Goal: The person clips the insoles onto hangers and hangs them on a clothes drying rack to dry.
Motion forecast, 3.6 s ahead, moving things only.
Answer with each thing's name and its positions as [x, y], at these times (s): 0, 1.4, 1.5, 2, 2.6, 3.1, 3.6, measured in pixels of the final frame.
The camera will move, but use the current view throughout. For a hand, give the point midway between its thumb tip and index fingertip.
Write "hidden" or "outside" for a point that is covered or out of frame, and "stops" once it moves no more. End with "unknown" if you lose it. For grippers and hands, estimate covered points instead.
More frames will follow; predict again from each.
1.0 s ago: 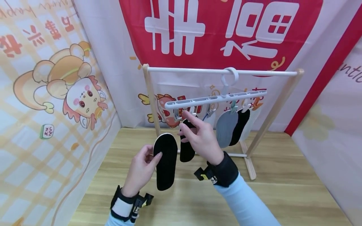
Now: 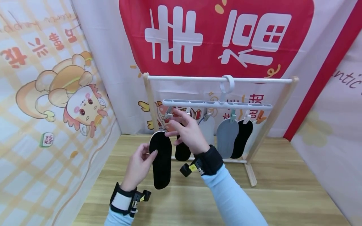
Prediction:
black insole: [161, 159] [167, 156] [168, 156] [164, 158] [164, 159] [164, 158] [166, 156]
left hand: [153, 149] [161, 145] [162, 145] [158, 147] [157, 149] [158, 148] [159, 145]

